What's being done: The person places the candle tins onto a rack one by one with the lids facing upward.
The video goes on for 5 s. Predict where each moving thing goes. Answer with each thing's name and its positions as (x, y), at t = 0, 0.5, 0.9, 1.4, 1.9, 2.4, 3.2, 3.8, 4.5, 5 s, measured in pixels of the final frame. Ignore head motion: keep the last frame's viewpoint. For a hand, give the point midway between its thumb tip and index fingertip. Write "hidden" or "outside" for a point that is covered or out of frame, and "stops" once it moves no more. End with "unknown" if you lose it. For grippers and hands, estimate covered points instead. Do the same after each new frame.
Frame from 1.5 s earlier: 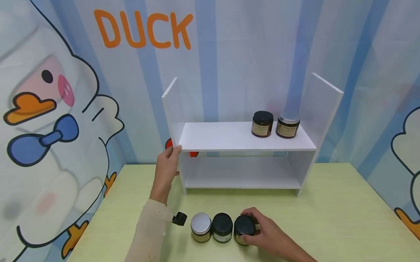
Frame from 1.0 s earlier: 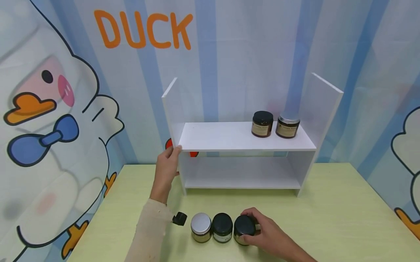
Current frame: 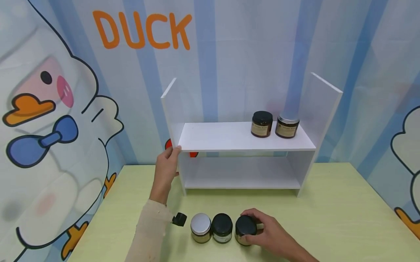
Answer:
amber candle jar with black lid: (245, 230) (246, 230) (246, 230) (246, 230) (247, 230) (247, 226) (247, 219) (247, 215) (248, 212) (248, 210)
right hand: (238, 219) (238, 218) (239, 218) (239, 218) (239, 217) (240, 214) (239, 207) (239, 203) (240, 200) (240, 198)

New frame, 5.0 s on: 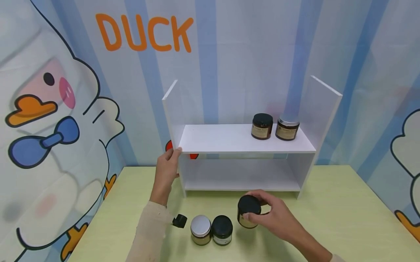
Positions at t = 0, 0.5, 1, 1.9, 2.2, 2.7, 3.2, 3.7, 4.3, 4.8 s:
amber candle jar with black lid: (249, 212) (250, 209) (251, 206) (252, 200) (253, 198) (253, 194) (254, 188) (255, 180) (255, 172) (257, 164)
right hand: (241, 200) (242, 197) (243, 193) (245, 187) (245, 185) (245, 182) (247, 175) (249, 169) (249, 161) (250, 154)

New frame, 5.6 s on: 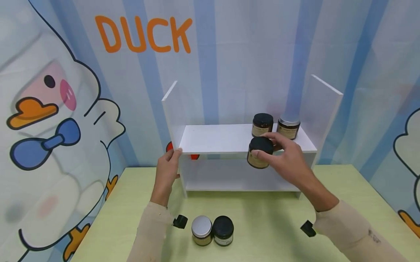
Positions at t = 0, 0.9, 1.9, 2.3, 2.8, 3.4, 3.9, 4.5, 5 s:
amber candle jar with black lid: (261, 153) (260, 147) (258, 144) (255, 143) (253, 141) (249, 139) (247, 138) (244, 138) (242, 137)
right hand: (254, 144) (253, 138) (252, 135) (249, 134) (247, 132) (244, 131) (241, 131) (237, 131) (237, 131)

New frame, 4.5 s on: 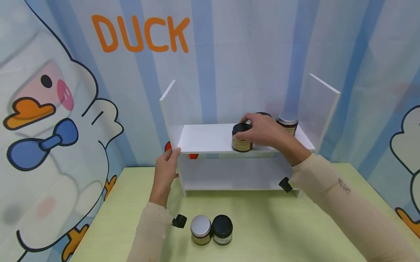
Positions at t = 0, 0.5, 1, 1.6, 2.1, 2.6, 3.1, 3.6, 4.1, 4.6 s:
amber candle jar with black lid: (242, 138) (241, 137) (239, 134) (237, 132) (236, 131) (236, 129) (236, 127) stops
right hand: (235, 130) (235, 130) (231, 128) (227, 126) (227, 125) (227, 123) (227, 122) stops

